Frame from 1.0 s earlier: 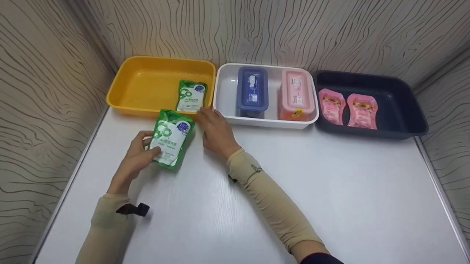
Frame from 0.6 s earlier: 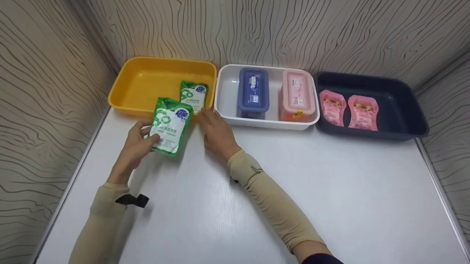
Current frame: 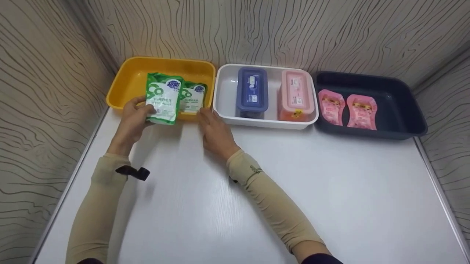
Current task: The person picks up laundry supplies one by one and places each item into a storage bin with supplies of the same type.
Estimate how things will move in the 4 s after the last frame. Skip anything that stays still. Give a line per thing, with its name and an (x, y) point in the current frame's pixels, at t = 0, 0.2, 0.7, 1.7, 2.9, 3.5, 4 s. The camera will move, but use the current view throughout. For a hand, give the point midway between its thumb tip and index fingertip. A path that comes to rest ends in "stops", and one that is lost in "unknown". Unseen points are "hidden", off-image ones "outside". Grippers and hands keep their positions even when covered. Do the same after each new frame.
green and white detergent pouch: (164, 98) (162, 94) (160, 89) (160, 88) (158, 92) stops
left hand: (158, 108) (158, 105) (158, 97) (159, 96) (156, 103) stops

